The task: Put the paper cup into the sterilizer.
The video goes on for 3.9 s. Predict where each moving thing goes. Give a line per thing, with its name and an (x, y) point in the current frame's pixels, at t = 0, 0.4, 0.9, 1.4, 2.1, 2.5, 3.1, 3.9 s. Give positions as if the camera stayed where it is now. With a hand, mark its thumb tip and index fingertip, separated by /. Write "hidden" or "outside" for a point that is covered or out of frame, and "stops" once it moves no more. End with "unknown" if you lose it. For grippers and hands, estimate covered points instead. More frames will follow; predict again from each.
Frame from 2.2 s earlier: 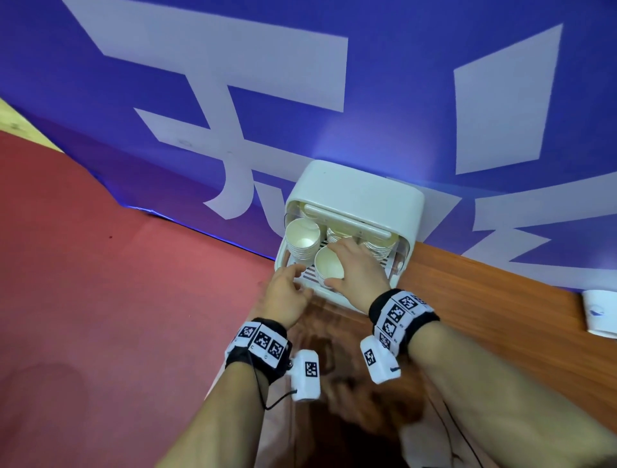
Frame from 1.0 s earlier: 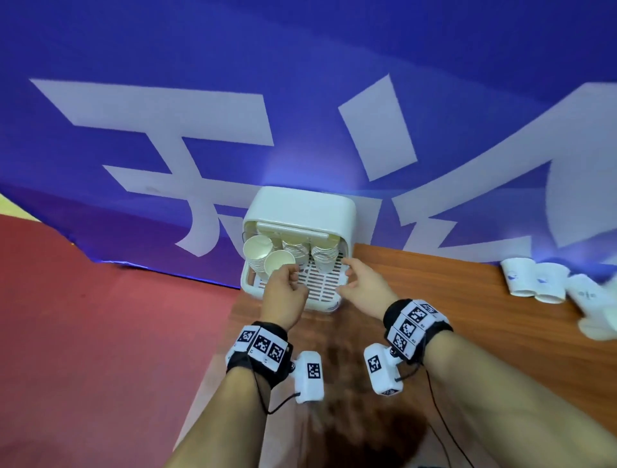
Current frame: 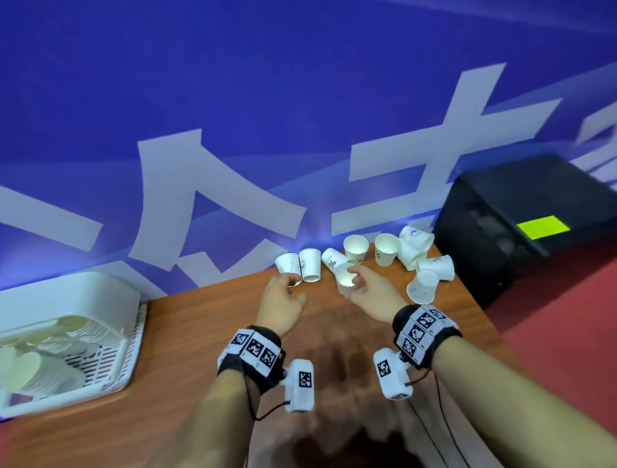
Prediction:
white paper cup with blue logo: (346, 277) (346, 277) (346, 277) (346, 277) (347, 276) (347, 275) (298, 292) (96, 369)
white paper cup with rabbit drawing: (423, 286) (423, 286) (423, 286) (416, 289) (415, 255) (412, 261) (363, 268) (146, 336)
left hand: (302, 294)/(300, 278) (353, 288)/(349, 269) (348, 292)/(344, 272) (348, 293)/(343, 275) (364, 282)/(339, 259) (361, 276)/(341, 263) (311, 294)/(288, 282) (92, 375)/(80, 357)
right hand: (345, 292)/(346, 270) (412, 282)/(408, 262) (422, 289)/(410, 270) (423, 292)/(408, 272) (418, 261)/(421, 254) (413, 269)/(412, 251) (356, 272)/(362, 259) (151, 321)/(162, 317)

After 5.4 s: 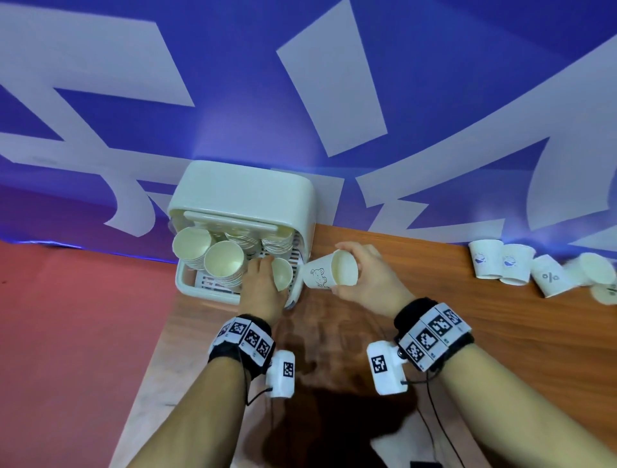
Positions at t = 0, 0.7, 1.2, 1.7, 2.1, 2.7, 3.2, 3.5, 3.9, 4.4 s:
white paper cup with blue logo: (281, 274) (264, 288) hidden hidden hidden hidden hidden hidden hidden hidden
white paper cup with rabbit drawing: (330, 270) (288, 277) (270, 278) stops
left hand: (286, 290)/(270, 258) (260, 305)/(256, 281) (219, 308)/(217, 289) (212, 306)/(209, 288) (215, 311)/(212, 288) (409, 307)/(407, 283) (515, 302)/(506, 281) (512, 292)/(500, 276) (503, 266)/(465, 249) (521, 252)/(473, 247)
right hand: (332, 290)/(334, 246) (287, 299)/(285, 248) (267, 295)/(260, 258) (263, 293)/(263, 262) (271, 294)/(267, 261) (468, 311)/(465, 284) (578, 315)/(574, 291) (579, 299)/(574, 283) (558, 282)/(555, 265) (550, 277)/(547, 259)

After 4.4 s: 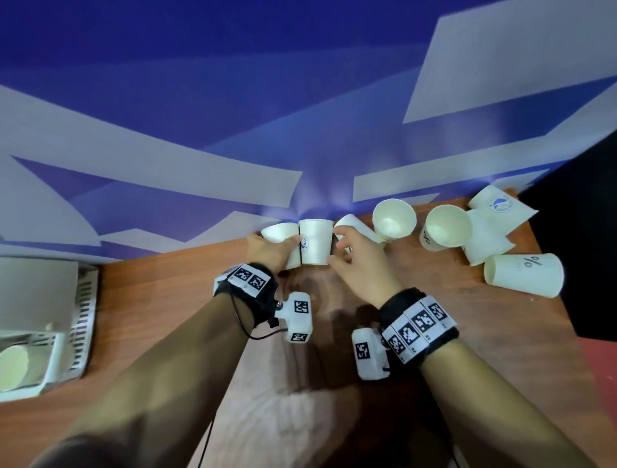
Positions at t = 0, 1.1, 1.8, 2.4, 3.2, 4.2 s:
white paper cup with blue logo: (283, 242) (215, 299) (40, 405) outside outside (19, 363)
white paper cup with blue logo: (316, 241) (301, 290) (150, 341) outside outside outside
left hand: (303, 231)/(275, 232) (221, 297)/(197, 289) (40, 405)/(8, 392) outside outside (19, 383)/outside
right hand: (330, 256)/(333, 231) (279, 286)/(308, 273) (128, 374)/(118, 310) outside outside outside

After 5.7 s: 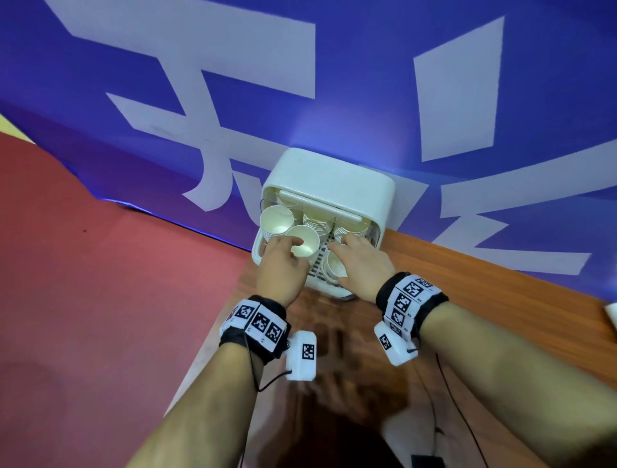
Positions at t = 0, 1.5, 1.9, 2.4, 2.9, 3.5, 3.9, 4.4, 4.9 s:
left hand: (300, 260)/(302, 243) (479, 303)/(486, 281) outside outside outside outside outside/(615, 316) outside outside
right hand: (341, 277)/(332, 246) (540, 322)/(543, 283) outside outside outside outside outside outside outside

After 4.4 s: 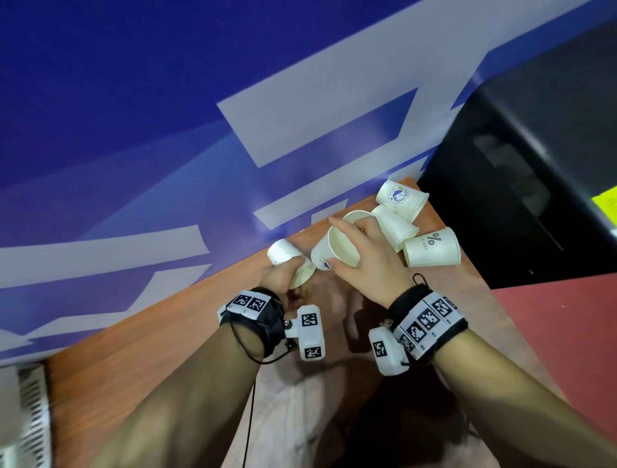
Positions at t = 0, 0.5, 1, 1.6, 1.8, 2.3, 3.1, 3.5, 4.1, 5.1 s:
white paper cup with percent sign: (290, 262) (262, 277) (192, 380) outside outside outside outside outside hidden hidden
white paper cup with blue logo: (334, 250) (305, 264) (193, 370) outside outside outside outside outside outside outside
left hand: (305, 257)/(301, 271) (269, 275)/(266, 283) (180, 395)/(184, 384) outside outside outside outside outside outside outside
right hand: (331, 261)/(333, 216) (301, 279)/(301, 231) (196, 386)/(187, 318) outside outside outside outside outside outside outside

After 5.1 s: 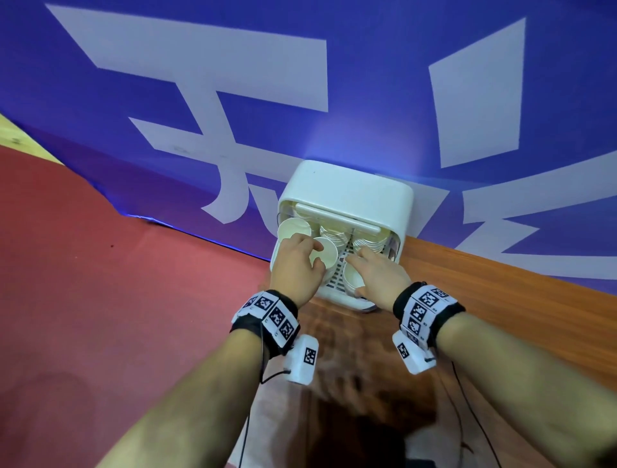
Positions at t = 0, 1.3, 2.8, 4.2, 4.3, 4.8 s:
white paper cup with blue logo: (355, 277) (392, 307) hidden hidden hidden hidden
left hand: (315, 260)/(319, 249) (511, 320)/(523, 303) outside outside outside outside
right hand: (355, 292)/(349, 260) (580, 358)/(594, 310) outside outside outside outside

